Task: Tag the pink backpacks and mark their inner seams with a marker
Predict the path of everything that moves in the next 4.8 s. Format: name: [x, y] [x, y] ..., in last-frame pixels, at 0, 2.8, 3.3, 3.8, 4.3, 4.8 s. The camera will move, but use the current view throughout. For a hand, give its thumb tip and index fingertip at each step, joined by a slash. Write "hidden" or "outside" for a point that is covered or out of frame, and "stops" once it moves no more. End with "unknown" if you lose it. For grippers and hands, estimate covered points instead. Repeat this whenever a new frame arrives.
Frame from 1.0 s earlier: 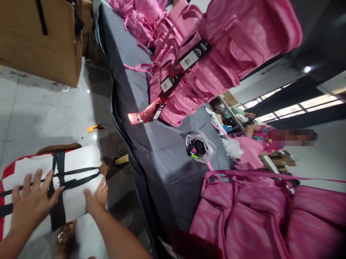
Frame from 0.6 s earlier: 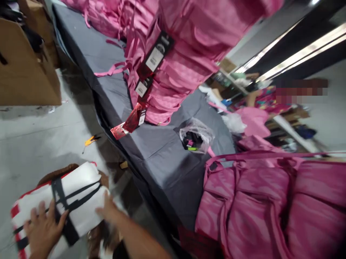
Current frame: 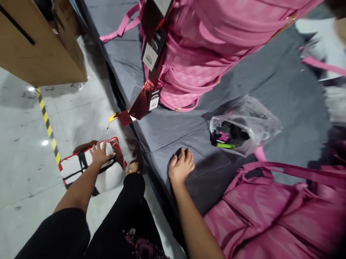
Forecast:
green marker: [224, 145] hidden hidden [196, 204] [184, 207] outside
pink patterned backpack: hidden hidden [116, 253] [157, 165] [161, 158] [181, 160]

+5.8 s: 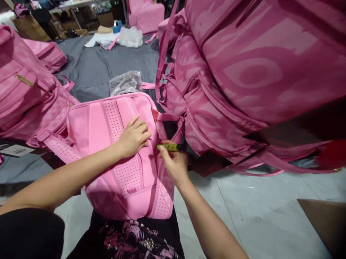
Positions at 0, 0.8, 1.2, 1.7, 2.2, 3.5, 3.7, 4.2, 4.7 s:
green marker: [171, 147] [172, 141] [171, 138] [171, 140] [152, 172] [150, 172] [149, 170] [143, 163] [142, 163]
pink patterned backpack: [122, 155] [112, 150] [113, 148] [114, 150] [108, 159] [140, 186] [137, 186] [131, 181] [129, 178]
left hand: [149, 143]/[147, 138] [147, 141]/[145, 143] [146, 140]/[144, 143] [148, 140]/[145, 141] [141, 140]/[134, 132] [132, 152]/[134, 124] [130, 146]/[133, 125] [129, 145]/[134, 125] [128, 143]/[134, 128]
right hand: [161, 149]/[161, 145] [157, 139]/[154, 148] [156, 138]/[155, 143] [156, 137]/[156, 142] [147, 163]/[144, 144] [141, 171]/[138, 155] [139, 171]/[136, 157] [135, 166]/[133, 158] [133, 162]/[132, 158]

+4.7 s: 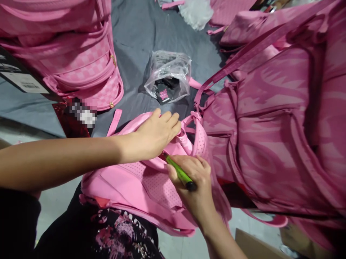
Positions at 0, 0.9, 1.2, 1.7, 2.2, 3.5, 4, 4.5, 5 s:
green marker: [179, 171] [173, 170] [175, 171] [165, 168] [168, 172] [160, 161] [164, 164] [157, 157] [153, 155]
pink patterned backpack: [151, 176] [147, 174] [149, 175] [157, 182] [159, 186] [158, 178] [161, 178] [158, 177] [155, 177]
left hand: [165, 138]/[178, 124] [164, 139]/[177, 124] [164, 140]/[177, 124] [145, 146]/[170, 114] [141, 139]/[168, 114] [141, 133]/[169, 114] [140, 131]/[169, 113] stops
right hand: [166, 164]/[166, 159] [167, 162]/[166, 158] [167, 160]/[166, 157] [158, 161]/[158, 156] [159, 166]/[160, 160] [153, 155]/[155, 149] [156, 157]/[158, 150] [151, 155]/[150, 146] [147, 152]/[147, 144]

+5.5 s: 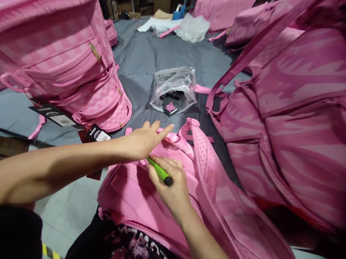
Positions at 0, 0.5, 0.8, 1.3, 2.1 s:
green marker: [159, 170] [214, 156] [175, 115] [171, 117] [195, 160]
pink patterned backpack: [168, 194] [158, 195] [168, 171] [171, 161] [139, 215]
small black tag: hidden hidden hidden [171, 108] [156, 147]
left hand: [147, 146]/[172, 126] [145, 148]/[170, 128] [141, 157]/[171, 128] [149, 149]/[171, 129] [146, 141]/[149, 129]
right hand: [152, 167]/[151, 158] [189, 136]/[179, 133] [178, 107]/[171, 106] [173, 111]/[172, 113] [173, 149]/[171, 151]

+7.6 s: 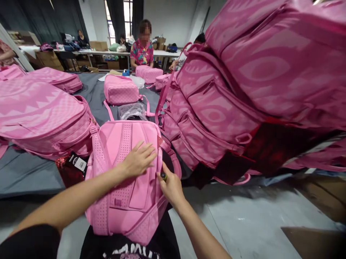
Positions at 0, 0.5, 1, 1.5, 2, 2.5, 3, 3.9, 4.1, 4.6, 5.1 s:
green marker: [163, 175] [170, 176] [163, 171] [178, 174] [174, 177] [172, 176] [172, 176] [170, 178] [178, 188] [155, 189] [139, 196]
pink patterned backpack: [127, 176] [117, 167] [124, 167] [119, 163] [114, 163] [112, 164] [112, 164] [119, 177] [117, 191] [137, 219] [139, 203]
left hand: [152, 165]/[154, 157] [168, 172]/[154, 163] [142, 142]/[135, 134] [150, 174]/[144, 171] [148, 173]/[145, 173] [149, 172]/[146, 171] [148, 171]/[146, 171] [146, 167]/[142, 169] [142, 171]/[137, 169] [124, 171]/[125, 175] [127, 158]/[130, 137]
right hand: [158, 172]/[160, 161] [159, 177]/[154, 165] [155, 171]/[151, 167] [170, 171]/[166, 166] [161, 173]/[160, 172] [159, 172]/[159, 171] [159, 172]/[159, 172] [158, 173]/[157, 173] [162, 181]/[161, 171] [147, 179]/[140, 171] [130, 190]/[122, 184]

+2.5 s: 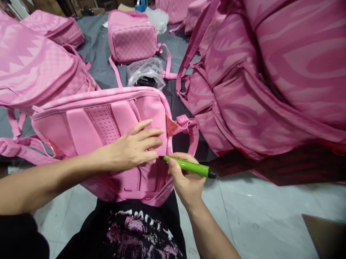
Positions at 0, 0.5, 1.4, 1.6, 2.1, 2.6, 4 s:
green marker: [188, 166] [188, 166] [184, 169] [194, 190] [159, 187] [135, 189] [157, 128]
pink patterned backpack: [105, 144] [106, 144] [114, 160] [109, 178] [132, 212] [141, 185] [139, 163]
left hand: [154, 157]/[152, 154] [154, 156]/[151, 154] [151, 151]/[146, 152] [143, 157]/[136, 154] [118, 155]/[120, 159] [129, 135]/[133, 107] [139, 131]/[149, 103]
right hand: [169, 158]/[169, 156] [170, 158]/[170, 157] [167, 159]/[167, 159] [170, 175]/[172, 161] [149, 171]/[137, 160] [126, 177]/[114, 171] [149, 133]/[152, 114]

